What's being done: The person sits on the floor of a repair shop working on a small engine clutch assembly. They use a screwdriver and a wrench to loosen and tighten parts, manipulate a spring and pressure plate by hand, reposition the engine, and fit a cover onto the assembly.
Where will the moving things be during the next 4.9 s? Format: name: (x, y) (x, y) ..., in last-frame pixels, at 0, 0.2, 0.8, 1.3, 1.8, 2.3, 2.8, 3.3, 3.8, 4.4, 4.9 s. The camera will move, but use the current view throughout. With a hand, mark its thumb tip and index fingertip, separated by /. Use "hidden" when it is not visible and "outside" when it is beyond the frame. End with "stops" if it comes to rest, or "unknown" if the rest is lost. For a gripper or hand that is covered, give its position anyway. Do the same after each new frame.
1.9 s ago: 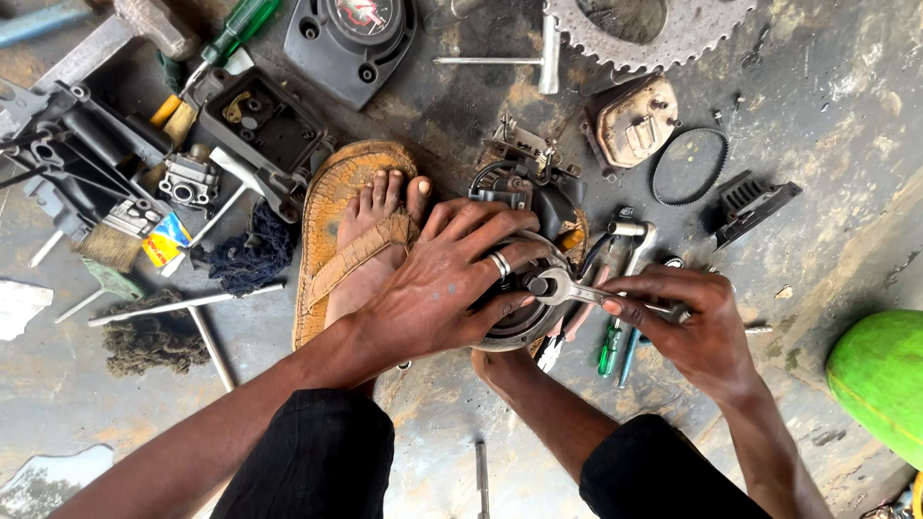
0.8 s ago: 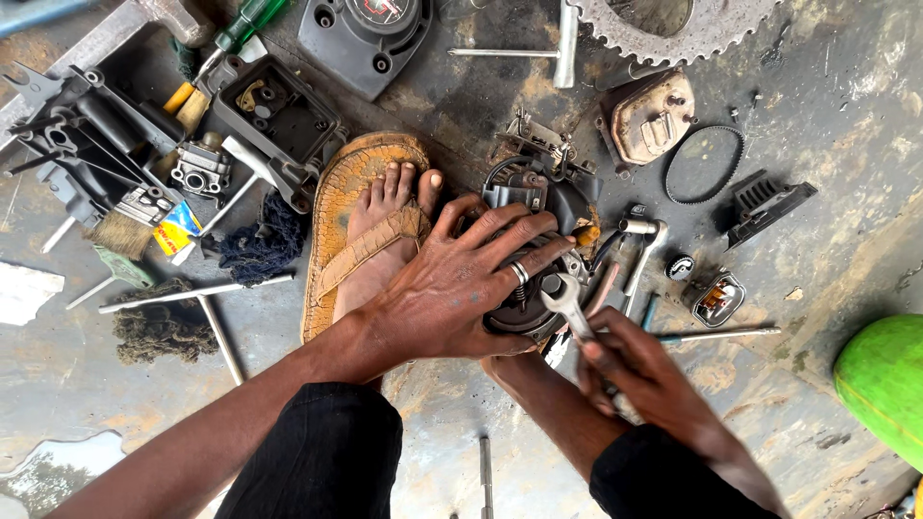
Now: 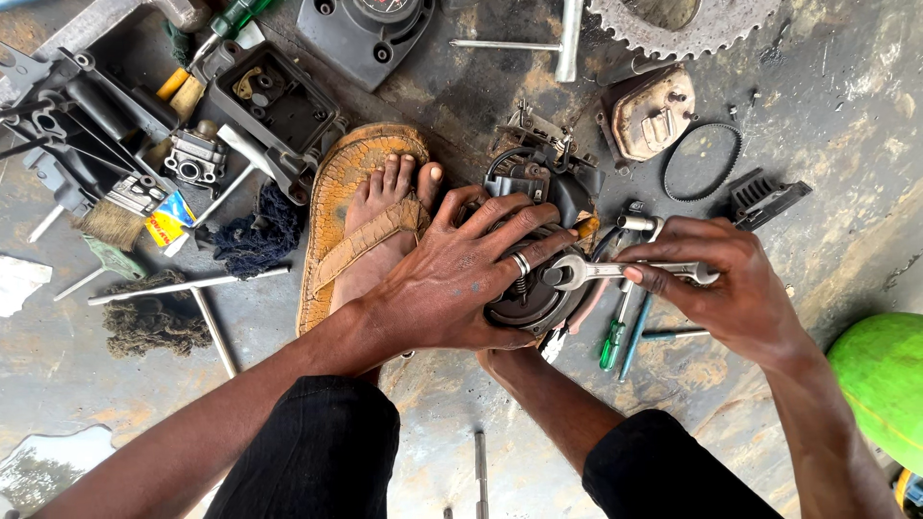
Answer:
silver open-end wrench: (629, 271) (619, 273) (608, 296) (593, 316) (617, 258) (597, 242) (599, 253) (607, 303) (626, 272) (605, 250) (605, 257)
left hand: (527, 347)/(571, 236) (527, 348)/(570, 236) (525, 350)/(570, 239) (525, 346)/(568, 235) (526, 350)/(569, 240) (528, 350)/(565, 231) (495, 366)/(563, 234) (490, 369)/(565, 229) (491, 365)/(565, 228) (483, 361)/(563, 232) (492, 367)/(562, 231)
right hand: (628, 278)/(618, 252) (625, 281)/(615, 258) (621, 301)/(621, 292) (606, 323)/(608, 310) (630, 260)/(630, 244) (606, 249)/(600, 221) (626, 244)/(615, 227) (604, 305)/(616, 312) (627, 276)/(635, 271) (604, 261)/(612, 232) (598, 262)/(611, 243)

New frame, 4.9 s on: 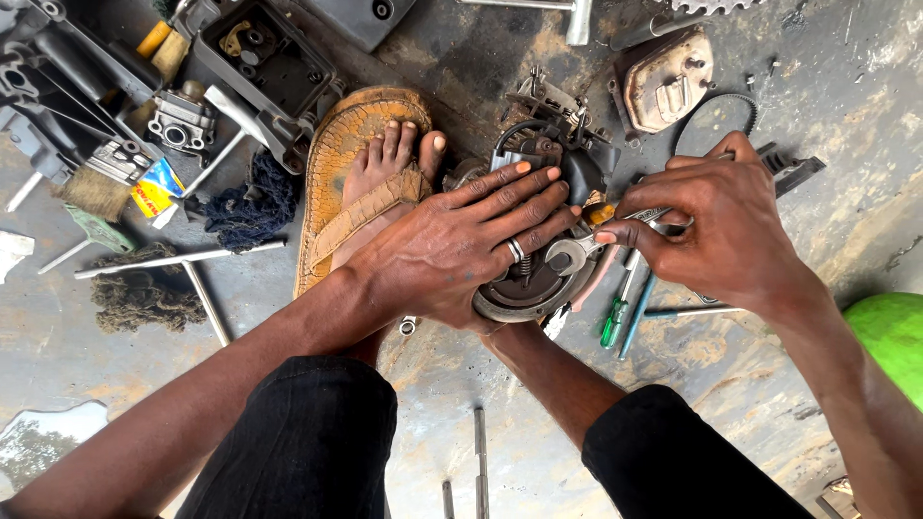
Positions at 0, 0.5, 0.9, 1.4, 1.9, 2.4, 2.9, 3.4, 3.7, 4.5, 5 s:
silver open-end wrench: (614, 234) (614, 230) (616, 236) (616, 242) (615, 249) (650, 238) (574, 247) (561, 291) (584, 302) (569, 262) (590, 297)
left hand: (495, 345)/(571, 206) (494, 346)/(569, 208) (499, 350)/(570, 211) (505, 325)/(574, 210) (511, 335)/(568, 213) (507, 328)/(572, 205) (497, 336)/(547, 194) (500, 332)/(546, 194) (499, 332)/(545, 196) (497, 331)/(545, 195) (506, 329)/(541, 193)
right hand: (607, 239)/(621, 218) (595, 266)/(622, 219) (599, 250)/(636, 229) (593, 256)/(625, 244) (596, 259)/(622, 243) (622, 248)/(651, 230) (562, 259)/(585, 242) (574, 306)/(572, 315) (599, 321)/(574, 307) (581, 266)/(576, 247) (592, 318)/(587, 305)

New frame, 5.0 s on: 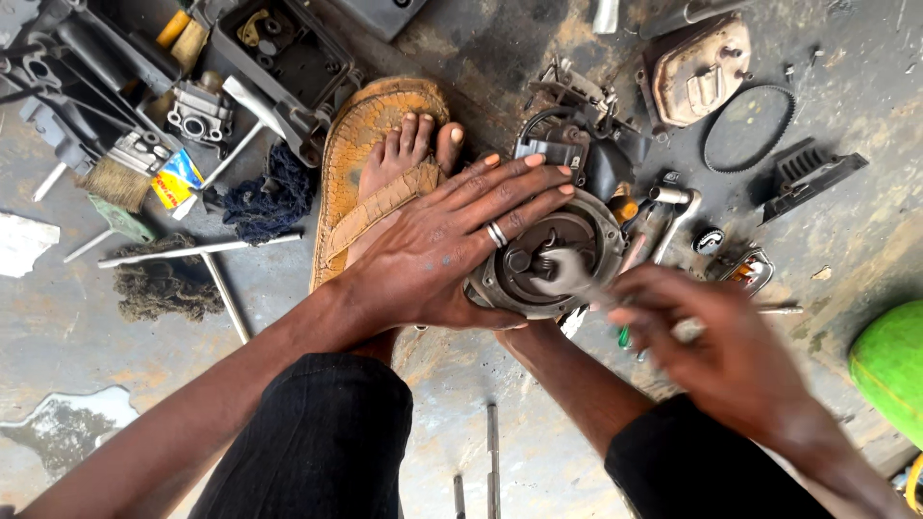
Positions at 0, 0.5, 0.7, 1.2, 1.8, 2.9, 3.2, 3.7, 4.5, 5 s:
silver open-end wrench: (613, 298) (598, 252) (602, 250) (569, 303) (607, 249) (589, 244) (589, 250) (585, 244) (586, 270) (580, 281)
left hand: (523, 330)/(565, 189) (517, 332)/(570, 191) (518, 333)/(572, 191) (525, 329)/(564, 188) (517, 331)/(569, 191) (504, 321)/(540, 177) (505, 329)/(543, 176) (511, 327)/(535, 172) (502, 326)/(534, 174) (505, 334)/(545, 176)
right hand: (615, 321)/(609, 307) (613, 260)/(610, 240) (612, 257)/(608, 238) (578, 311)/(584, 314) (625, 255)/(621, 242) (600, 247)/(610, 235) (603, 266)/(610, 239) (593, 251)/(608, 206) (593, 296)/(612, 283) (582, 289)/(596, 289)

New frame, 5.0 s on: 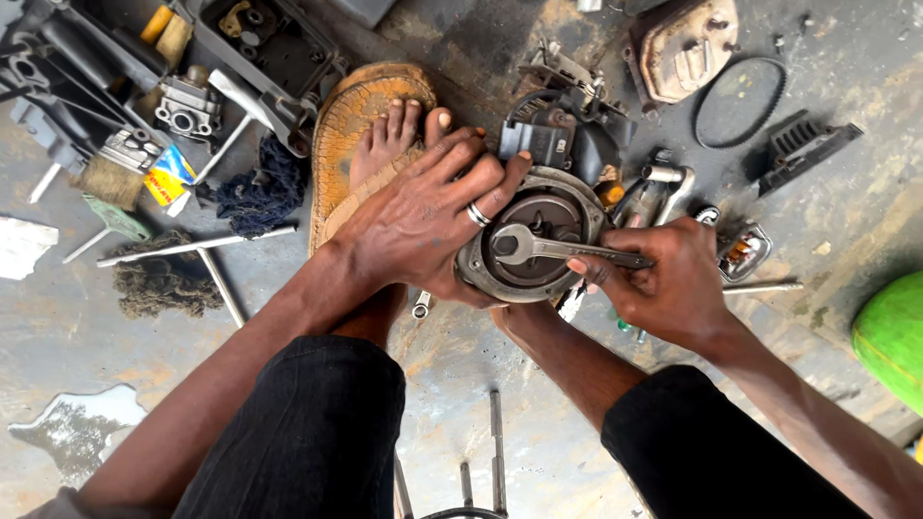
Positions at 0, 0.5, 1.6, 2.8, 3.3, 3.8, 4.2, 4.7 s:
silver open-end wrench: (571, 252) (567, 261) (660, 158) (629, 160) stops
left hand: (500, 311)/(532, 150) (500, 315)/(528, 161) (500, 298)/(518, 158) (494, 296)/(504, 160) (506, 287)/(485, 235) (516, 280)/(517, 214) (504, 270)/(484, 232) (507, 266)/(488, 238)
right hand: (575, 264)/(590, 263) (565, 271)/(581, 274) (632, 188)/(640, 152) (605, 192)/(610, 148) (557, 259)/(590, 193) (570, 243)/(579, 182) (579, 245)/(582, 183) (584, 244)/(582, 186)

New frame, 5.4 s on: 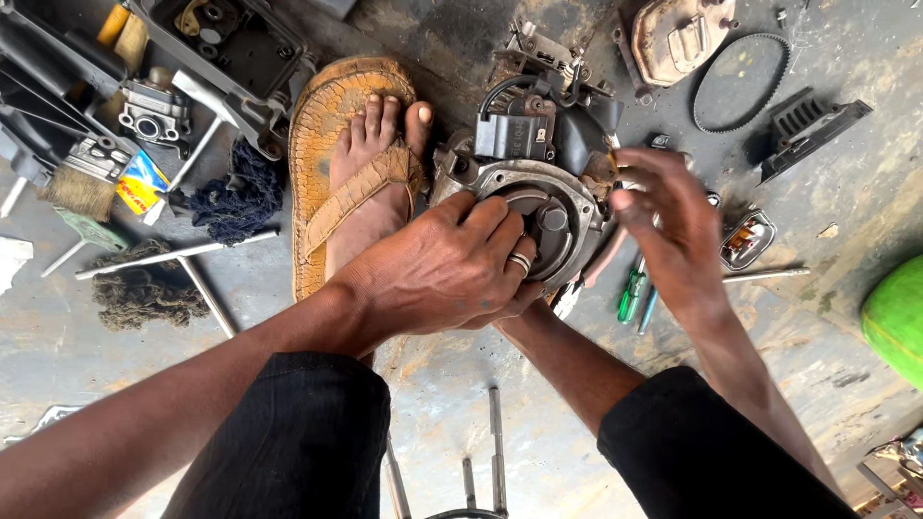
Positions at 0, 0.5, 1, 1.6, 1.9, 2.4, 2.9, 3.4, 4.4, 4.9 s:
small engine with clutch assembly: (525, 173) (526, 171) (523, 171) (519, 175) (516, 177) (518, 178) (526, 174) (543, 167) (560, 157) (568, 152)
orange-handled screwdriver: (613, 161) (619, 156) (740, 115) (657, 132) stops
left hand: (522, 283)/(490, 254) (527, 290)/(497, 253) (525, 299)/(501, 252) (486, 252)/(445, 156) (488, 274)/(450, 157) (490, 250)/(426, 161) (482, 256)/(443, 181) (494, 252)/(458, 173) (474, 213)/(453, 153) (476, 226)/(470, 158)
right hand: (618, 193)/(622, 159) (613, 166)/(608, 152) (762, 128)/(755, 131) (662, 185)/(673, 158) (610, 229)/(627, 188) (558, 246)/(586, 185) (558, 245)/(578, 201) (589, 229)/(615, 166) (547, 268)/(655, 97) (596, 278)/(669, 108)

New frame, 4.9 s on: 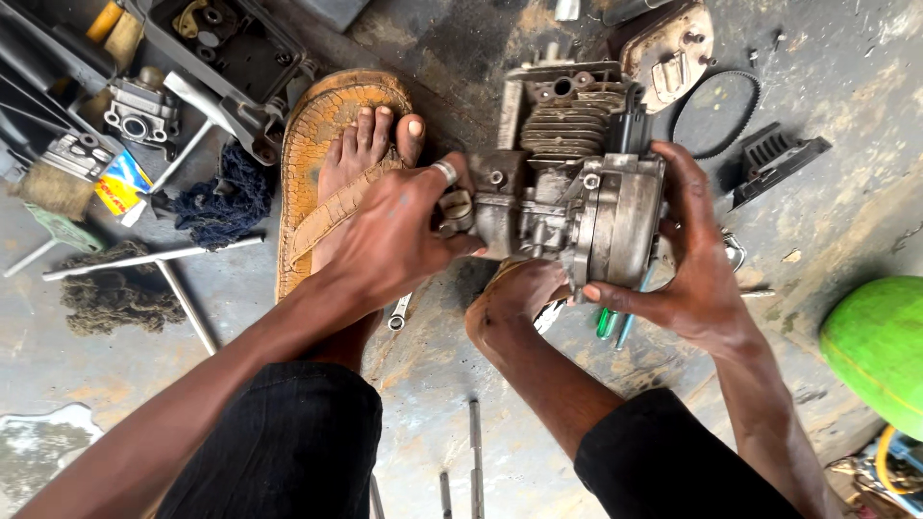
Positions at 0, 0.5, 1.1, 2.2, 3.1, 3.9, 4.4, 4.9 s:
small engine with clutch assembly: (560, 176) (514, 180) (511, 166) (516, 164) (513, 129) stops
rusty beige metal muffler cover: (668, 55) (668, 55) (668, 55) (686, 134) (524, 161) (525, 240) (524, 274) (516, 255)
left hand: (467, 242)/(462, 175) (435, 259)/(438, 194) (432, 255)/(435, 197) (435, 240)/(431, 180) (518, 210)/(499, 65) (528, 296)/(550, 173) (521, 309)/(545, 209) (518, 309)/(521, 199)
right hand: (583, 298)/(656, 139) (517, 293)/(591, 100) (513, 291)/(593, 102) (619, 186)/outside (590, 162)/(587, 72) (573, 276)/(601, 176) (561, 316)/(590, 225) (568, 284)/(591, 186)

